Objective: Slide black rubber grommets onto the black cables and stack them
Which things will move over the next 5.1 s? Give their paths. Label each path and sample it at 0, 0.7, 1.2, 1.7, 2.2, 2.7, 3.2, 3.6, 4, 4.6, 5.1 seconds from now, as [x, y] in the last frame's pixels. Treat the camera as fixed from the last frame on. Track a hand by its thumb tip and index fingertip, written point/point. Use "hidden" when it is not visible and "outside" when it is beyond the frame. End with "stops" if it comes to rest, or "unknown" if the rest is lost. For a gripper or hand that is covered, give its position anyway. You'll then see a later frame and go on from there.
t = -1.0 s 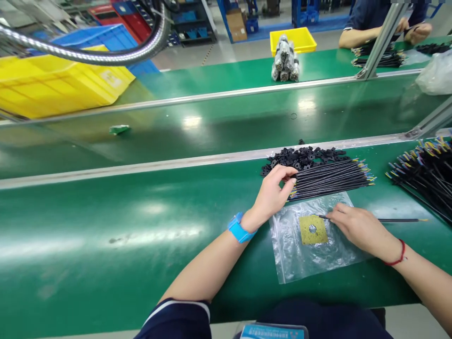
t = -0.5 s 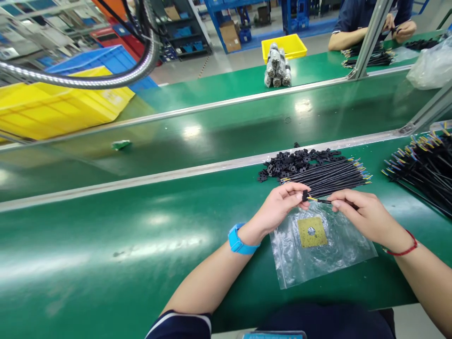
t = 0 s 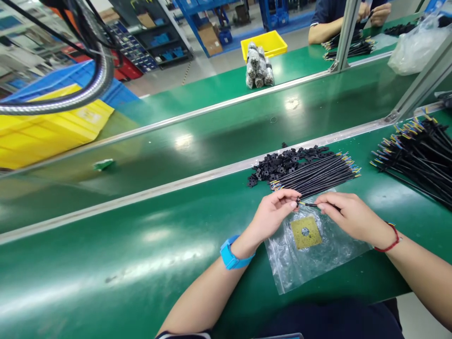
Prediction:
black cable: [347, 214] [346, 225] [342, 224] [341, 224] hidden hidden hidden hidden hidden hidden hidden
black rubber grommet: [298, 202] [307, 211] [312, 217] [313, 216] hidden hidden hidden hidden hidden hidden hidden
black cable: hidden hidden hidden hidden hidden hidden [319, 192] [360, 218] [351, 210] [357, 210] [354, 212]
black rubber grommet: hidden hidden hidden hidden hidden [271, 175] [259, 197] [258, 200] [290, 199] [296, 201] [300, 205]
left hand: [300, 203]/[299, 197] [306, 213]/[308, 212] [310, 218]/[315, 217] [314, 223]/[311, 219] [255, 173]/[255, 170] [273, 176]/[271, 178] [257, 203]/[260, 203] [256, 202]/[261, 200] [288, 202]/[289, 194] [298, 205]/[294, 200] [303, 210]/[296, 205]
right hand: [321, 204]/[314, 207] [317, 217]/[322, 230] [314, 217]/[324, 233] [316, 218]/[322, 235] unknown

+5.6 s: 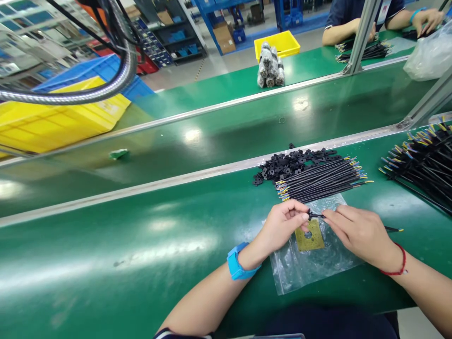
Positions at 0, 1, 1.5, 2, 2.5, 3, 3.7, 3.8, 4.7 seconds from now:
black rubber grommet: [310, 215] [320, 220] hidden hidden hidden hidden hidden hidden hidden
black cable: hidden hidden hidden hidden [324, 196] [365, 221] [370, 225] [364, 228] [351, 235]
black rubber grommet: hidden hidden [262, 176] [258, 179] [261, 197] [292, 203] [307, 216] [312, 220] [320, 227]
left hand: [313, 216]/[308, 214] [320, 228]/[319, 223] [261, 184]/[263, 180] [257, 184]/[258, 182] [263, 197]/[264, 194] [294, 203]/[294, 200] [311, 220]/[309, 214] [315, 223]/[312, 213] [317, 227]/[322, 229]
right hand: [331, 222]/[323, 217] [327, 225]/[322, 227] unknown

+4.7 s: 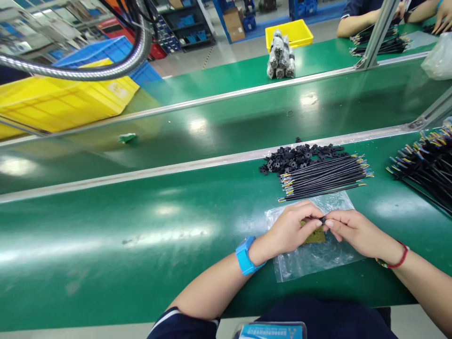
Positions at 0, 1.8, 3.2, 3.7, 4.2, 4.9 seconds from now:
black cable: hidden hidden [365, 217] [359, 224] [363, 227] [362, 222]
black rubber grommet: hidden [264, 168] [305, 202] [312, 212] [319, 213] [325, 214]
left hand: [319, 221]/[325, 223] [266, 173]/[264, 171] [307, 203]/[305, 198] [315, 214]/[311, 205] [319, 216]/[317, 214] [326, 221]/[322, 219]

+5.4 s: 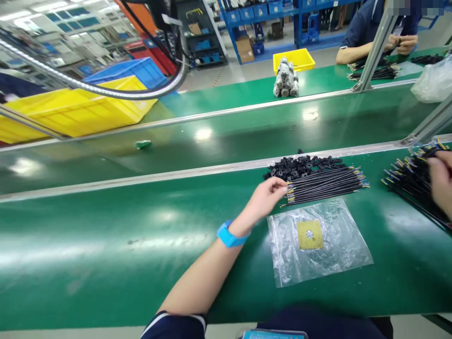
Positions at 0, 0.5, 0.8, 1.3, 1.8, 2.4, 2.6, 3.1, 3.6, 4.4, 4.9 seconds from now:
black cable: hidden hidden hidden [328, 193] [361, 228] [355, 224] [356, 225] [349, 222] [349, 235] [354, 229] hidden
black rubber grommet: hidden [265, 174] [264, 178] [277, 199] [285, 204] [303, 209] [303, 209] [309, 210] [318, 227] [325, 221] hidden
left hand: [286, 191]/[286, 189] [269, 176]/[269, 174] [264, 180]/[266, 179] [280, 201]/[280, 198] [287, 209]/[288, 204] [305, 212]/[307, 206] [307, 213]/[307, 206] [312, 215]/[305, 210] [316, 232]/[316, 232] [326, 228]/[324, 222] [259, 180]/[257, 174]

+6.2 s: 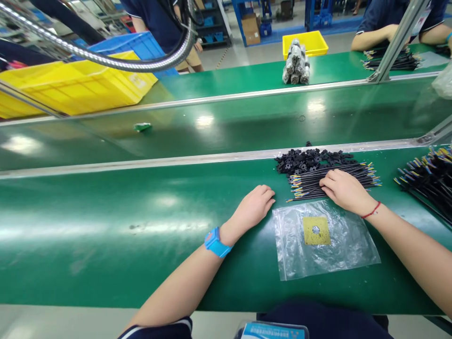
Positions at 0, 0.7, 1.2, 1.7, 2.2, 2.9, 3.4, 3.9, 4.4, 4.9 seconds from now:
black cable: [335, 191] [376, 231] [369, 223] [368, 225] [362, 223] [363, 231] outside hidden hidden hidden
black rubber grommet: [273, 196] [275, 196] [311, 200] [314, 198] [323, 204] [334, 219] [442, 176] hidden hidden hidden
black cable: hidden hidden hidden hidden hidden hidden hidden hidden [335, 194] [356, 201]
left hand: [272, 199]/[275, 200] [274, 199]/[278, 195] [313, 201]/[313, 195] [315, 200]/[316, 194] [326, 208]/[321, 201] [330, 221]/[335, 219] [302, 199]/[302, 192] [266, 188]/[264, 187] [279, 169]/[279, 167] [278, 170]/[277, 167]
right hand: [324, 187]/[323, 187] [346, 228]/[334, 227] [351, 217]/[336, 212] [345, 220]/[333, 214] [341, 217]/[332, 212] [338, 221]/[336, 230] [436, 180]/[438, 174] outside [323, 196]/[323, 197] [341, 205]/[325, 196]

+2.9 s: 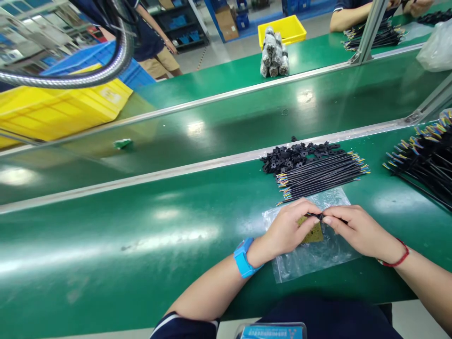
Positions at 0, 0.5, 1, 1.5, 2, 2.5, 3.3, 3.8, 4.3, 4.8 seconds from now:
black cable: [351, 225] outside hidden hidden hidden hidden hidden hidden hidden hidden
black rubber grommet: [321, 217] [426, 158] hidden hidden hidden hidden hidden hidden hidden hidden
black cable: hidden hidden hidden [324, 187] [343, 194] [354, 214] [364, 215] [361, 219] [361, 211] [365, 210]
black rubber grommet: hidden hidden hidden [262, 166] [260, 166] [280, 190] [295, 201] [299, 205] [301, 208] [303, 213]
left hand: [316, 219]/[322, 216] [287, 199]/[287, 192] [251, 192]/[251, 190] [264, 170]/[265, 167] [263, 170]/[262, 167] [283, 197]/[283, 189] [298, 206]/[297, 199] [299, 209]/[301, 202] [304, 214]/[305, 206] [306, 217]/[309, 210]
right hand: [326, 218]/[325, 226] [421, 163]/[423, 156] outside [313, 191]/[312, 192] [329, 199]/[312, 193] [337, 218]/[327, 216] [343, 215]/[330, 210] [341, 216]/[331, 215] [342, 207]/[334, 208] [345, 213]/[339, 207]

